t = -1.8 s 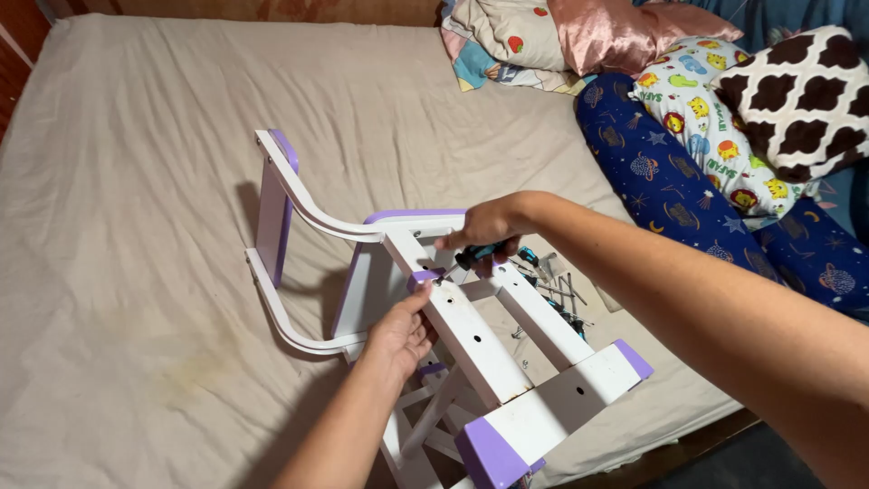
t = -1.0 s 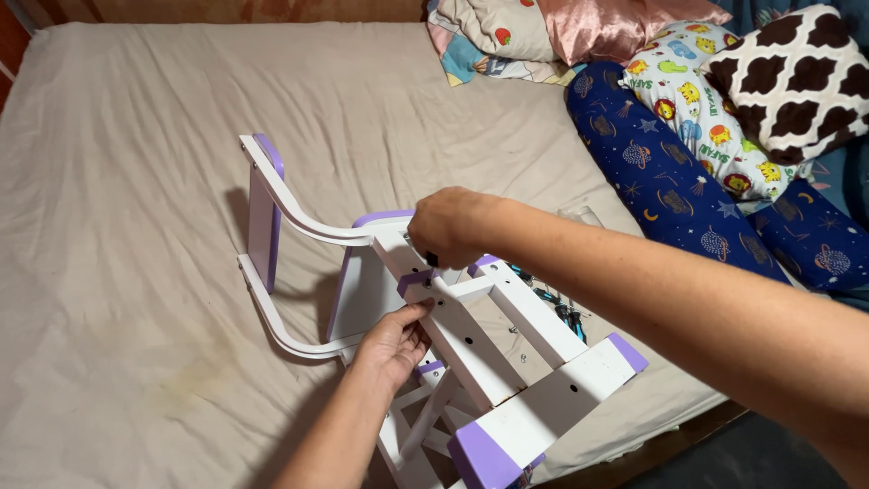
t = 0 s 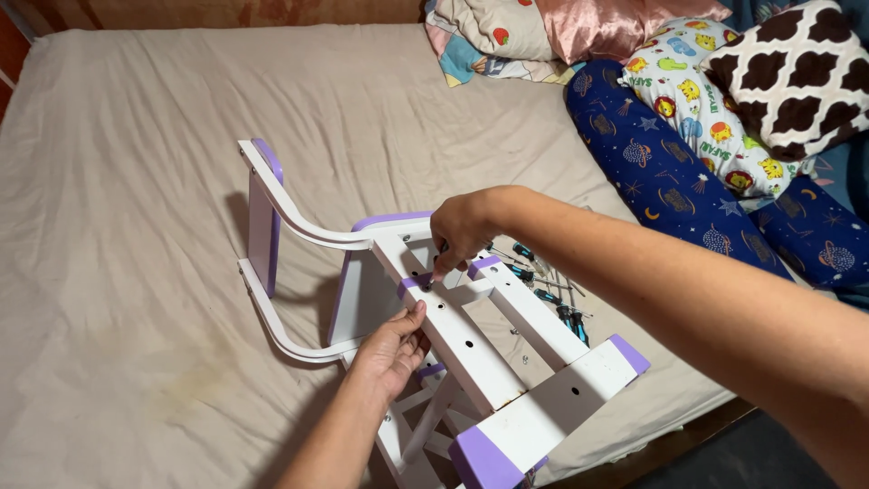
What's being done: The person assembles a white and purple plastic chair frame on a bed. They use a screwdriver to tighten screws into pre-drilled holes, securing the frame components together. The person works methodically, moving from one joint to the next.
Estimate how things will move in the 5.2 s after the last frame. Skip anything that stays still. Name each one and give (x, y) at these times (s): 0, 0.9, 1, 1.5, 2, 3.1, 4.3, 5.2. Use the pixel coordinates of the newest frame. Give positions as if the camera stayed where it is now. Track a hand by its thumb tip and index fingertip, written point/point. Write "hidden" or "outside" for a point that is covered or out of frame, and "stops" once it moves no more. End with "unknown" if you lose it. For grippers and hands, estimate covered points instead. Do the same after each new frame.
black and teal screwdriver: (443, 255) (461, 268) (459, 265) (445, 249) (442, 266) (451, 270) (469, 258) (445, 265)
left hand: (421, 306)/(424, 304) (424, 301)/(422, 303) (425, 302)/(423, 302) (425, 302)/(426, 303) (429, 307)/(425, 308) (431, 307)/(428, 307) (440, 309)/(432, 306) (436, 313)/(432, 313)

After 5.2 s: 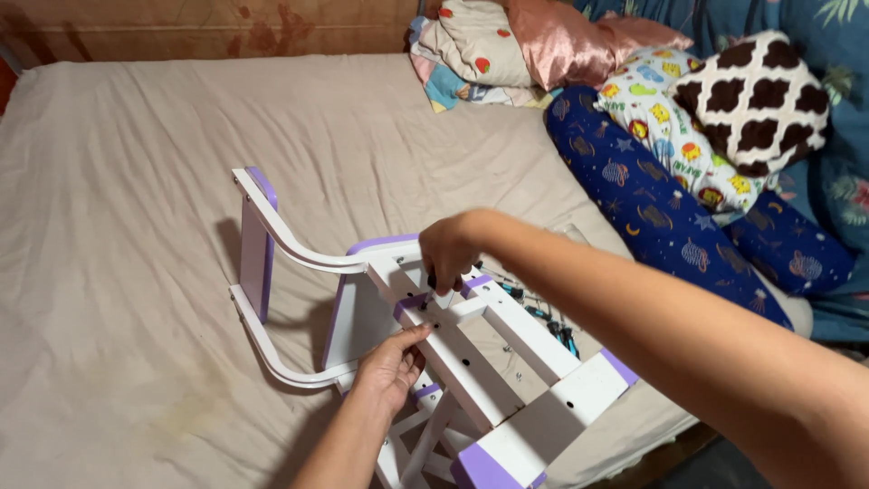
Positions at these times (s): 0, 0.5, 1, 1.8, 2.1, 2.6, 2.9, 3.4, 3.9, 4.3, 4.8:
black and teal screwdriver: (434, 280) (443, 281) (456, 271) (434, 278) (451, 272) (432, 286) (442, 277) (443, 277) (433, 265) (433, 268) (434, 276)
left hand: (427, 328)/(423, 328) (426, 326)/(420, 325) (413, 316)/(420, 321) (410, 309)/(418, 320) (420, 317)/(417, 321) (415, 321)/(416, 321) (418, 321)/(415, 321) stops
right hand: (445, 294)/(449, 288) (448, 285)/(445, 286) (434, 296)/(451, 295) (444, 296)/(413, 280) (411, 245)/(460, 270) (425, 290)/(433, 266) (458, 290)/(426, 266) (425, 279)/(463, 279) (435, 292)/(440, 266) (440, 296)/(425, 265) (415, 279)/(449, 275)

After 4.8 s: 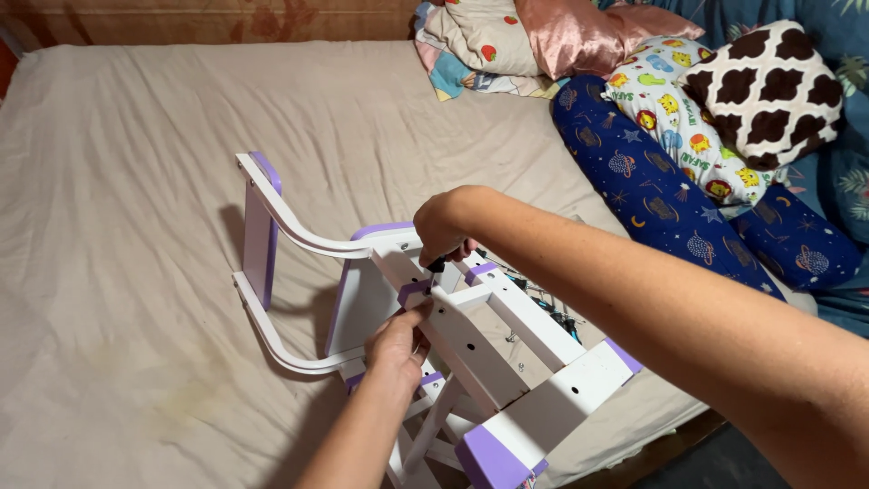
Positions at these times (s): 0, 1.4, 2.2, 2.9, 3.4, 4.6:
black and teal screwdriver: (437, 264) (437, 252) (439, 249) (442, 249) (429, 248) (454, 255)
right hand: (419, 266)/(452, 262) (422, 248)/(435, 242) (444, 213)/(437, 225) (424, 249)/(444, 227) (430, 250)/(413, 230) (437, 229)/(462, 249)

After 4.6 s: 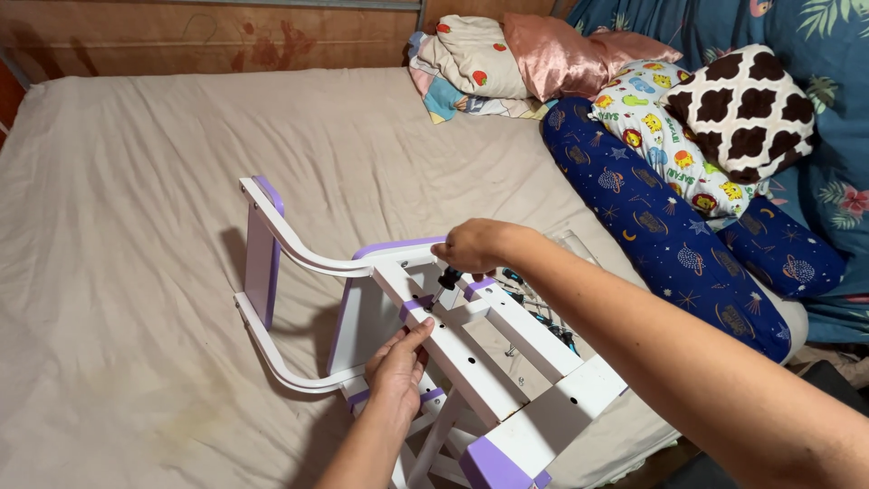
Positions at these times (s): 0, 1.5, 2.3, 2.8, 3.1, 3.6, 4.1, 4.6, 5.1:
black and teal screwdriver: (451, 274) (441, 264) (449, 271) (447, 264) stops
left hand: (429, 325)/(412, 326) (426, 323)/(415, 320) (427, 323)/(416, 321) (428, 323)/(412, 321) (428, 323)/(412, 322) (426, 322)/(422, 317) (427, 320)/(424, 319) (427, 315)/(426, 313) (421, 308)/(424, 311)
right hand: (433, 249)/(458, 268) (448, 272)/(437, 253) (446, 251)/(439, 247) (450, 255)/(443, 249) (441, 246)/(438, 225) (443, 245)/(434, 237) (440, 249)/(438, 226) (445, 245)/(440, 239) (450, 249)/(438, 243)

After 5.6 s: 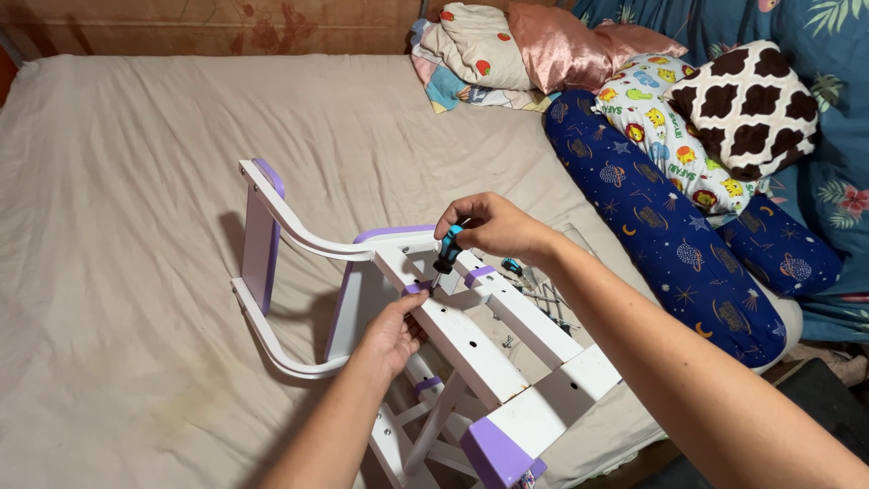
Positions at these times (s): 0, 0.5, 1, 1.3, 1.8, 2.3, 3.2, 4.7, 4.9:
left hand: (424, 293)/(427, 297) (423, 291)/(425, 294) (411, 283)/(430, 297) (412, 283)/(429, 301) (408, 284)/(426, 304) (397, 290)/(426, 308) (419, 297)/(424, 302) stops
right hand: (461, 244)/(440, 238) (452, 254)/(436, 246) (454, 244)/(433, 229) (460, 251)/(437, 222) (444, 259)/(438, 259) (444, 222)/(444, 230) (450, 243)/(430, 222) (442, 240)/(435, 221) (434, 238)/(439, 222)

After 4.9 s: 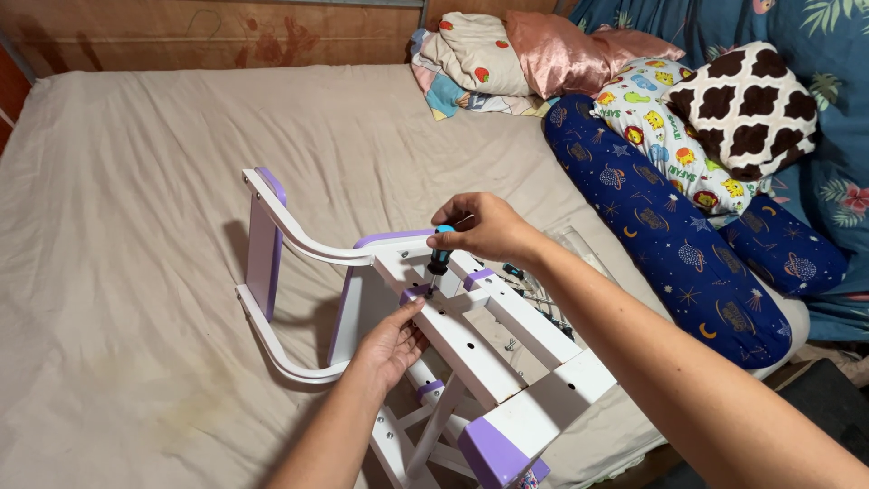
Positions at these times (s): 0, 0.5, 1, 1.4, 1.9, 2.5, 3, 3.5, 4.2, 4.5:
black and teal screwdriver: (440, 254) (447, 253) (454, 249) (468, 278) (485, 313) (482, 310) (481, 307) (487, 306) (478, 305) (485, 296)
right hand: (433, 244)/(438, 227) (455, 241)/(438, 234) (456, 226)/(437, 211) (427, 288)/(435, 282) (435, 298)/(427, 288) (426, 298)/(433, 280) (425, 284)/(438, 278) (426, 299)/(440, 290) (433, 304)/(419, 283) (424, 287)/(440, 287)

